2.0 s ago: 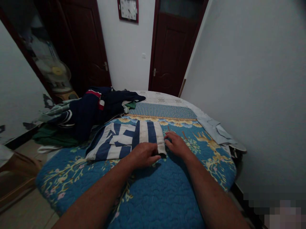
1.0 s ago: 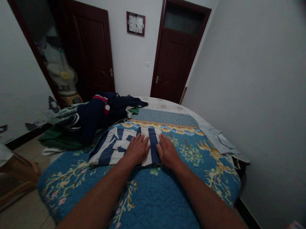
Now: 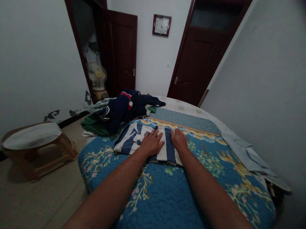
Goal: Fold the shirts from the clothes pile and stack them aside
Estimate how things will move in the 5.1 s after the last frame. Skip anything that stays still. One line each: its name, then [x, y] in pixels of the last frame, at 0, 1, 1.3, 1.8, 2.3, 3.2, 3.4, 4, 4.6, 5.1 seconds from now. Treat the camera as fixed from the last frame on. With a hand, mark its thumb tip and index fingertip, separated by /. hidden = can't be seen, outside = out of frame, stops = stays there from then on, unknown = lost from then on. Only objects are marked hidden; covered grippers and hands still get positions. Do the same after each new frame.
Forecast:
blue and white striped polo shirt: [146, 139] [146, 139] [152, 142] [147, 143] [165, 143] [171, 143] [165, 142] [153, 142] [158, 139] [167, 141]
left hand: [164, 142]/[163, 133] [153, 136]/[153, 131] [151, 135]/[153, 133] [126, 132]/[125, 132] [142, 130]/[141, 130] [149, 136]/[147, 139] [149, 137]/[147, 138] [149, 133]/[147, 134] [150, 136]/[148, 138] [155, 140]/[162, 135]
right hand: [172, 130]/[174, 130] [177, 155]/[180, 145] [177, 140]/[176, 144] [174, 140]/[173, 138] [189, 136]/[189, 134] [197, 134]/[197, 133] [182, 125]/[183, 125] [167, 131]/[163, 131] [161, 155]/[163, 138] [159, 144]/[162, 134]

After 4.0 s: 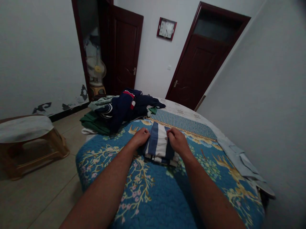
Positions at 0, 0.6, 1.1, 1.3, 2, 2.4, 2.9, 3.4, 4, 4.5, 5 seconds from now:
blue and white striped polo shirt: [160, 144] [164, 141] [173, 143] [173, 143] [173, 143] [173, 143] [173, 143] [173, 143] [171, 144] [169, 141] [176, 134]
left hand: [150, 134]/[148, 135] [151, 138]/[149, 139] [157, 142]/[163, 137] [158, 140]/[164, 134] [162, 142]/[160, 132] [161, 145]/[154, 133] [159, 147]/[151, 135] [157, 137]/[151, 131] [152, 131]/[150, 128] [149, 131]/[151, 125] [149, 130]/[148, 123]
right hand: [170, 133]/[166, 133] [162, 157]/[164, 140] [160, 146]/[163, 136] [160, 146]/[163, 136] [168, 138]/[168, 131] [159, 132]/[162, 131] [163, 131]/[164, 128] [170, 149]/[174, 142] [170, 148]/[173, 148] [169, 141]/[169, 141] [175, 132]/[174, 131]

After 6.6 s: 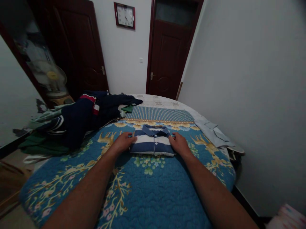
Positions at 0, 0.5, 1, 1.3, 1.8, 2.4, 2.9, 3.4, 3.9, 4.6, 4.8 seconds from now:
left hand: [136, 138]/[134, 136] [135, 132]/[135, 136] [133, 150]/[131, 150] [135, 148]/[133, 146] [135, 149]/[136, 150] [137, 148]/[141, 148] [140, 150]/[135, 152] [138, 151]/[135, 153] [139, 154]/[140, 154] [136, 152]/[137, 155] [136, 148]/[137, 150]
right hand: [170, 137]/[171, 134] [170, 137]/[170, 137] [173, 153]/[175, 156] [172, 153]/[174, 156] [173, 150]/[174, 151] [172, 151]/[172, 150] [172, 151]/[173, 150] [172, 151]/[173, 150] [172, 151]/[173, 150] [173, 151]/[173, 150] [174, 150]/[174, 149]

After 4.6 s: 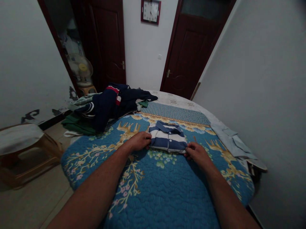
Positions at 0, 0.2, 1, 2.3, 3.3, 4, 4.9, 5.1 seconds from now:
left hand: [150, 143]/[151, 146] [150, 140]/[151, 142] [151, 137]/[146, 140] [164, 138]/[160, 128] [164, 135]/[164, 126] [153, 131]/[151, 126] [157, 126]/[156, 129] [160, 127]/[157, 125]
right hand: [185, 150]/[186, 149] [187, 149]/[187, 148] [191, 151]/[191, 150] [172, 150]/[173, 139] [171, 136]/[173, 128] [181, 138]/[180, 132] [177, 139]/[175, 134] [178, 139]/[175, 134]

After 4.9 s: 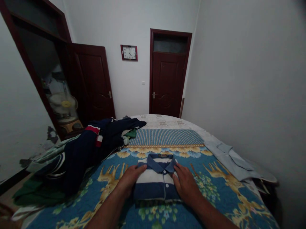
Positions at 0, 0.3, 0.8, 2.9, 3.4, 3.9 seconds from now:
blue and white striped polo shirt: [157, 179] [158, 177] [166, 182] hidden hidden [207, 135]
left hand: [148, 165]/[148, 169] [151, 167]/[149, 162] [151, 173]/[154, 162] [150, 169]/[148, 167] unknown
right hand: [175, 175]/[172, 167] [176, 175]/[172, 167] [182, 168]/[174, 169] unknown

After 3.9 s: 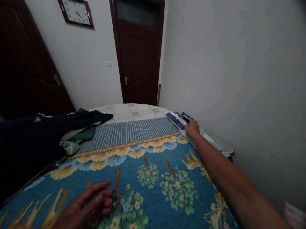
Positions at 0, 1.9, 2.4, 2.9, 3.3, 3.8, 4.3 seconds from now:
navy garment with red and white stripe: hidden outside outside outside outside [93, 218] [111, 198]
left hand: [107, 193]/[108, 185] outside [47, 214]/[49, 215] outside outside [81, 217]/[86, 204] [69, 218]/[84, 199]

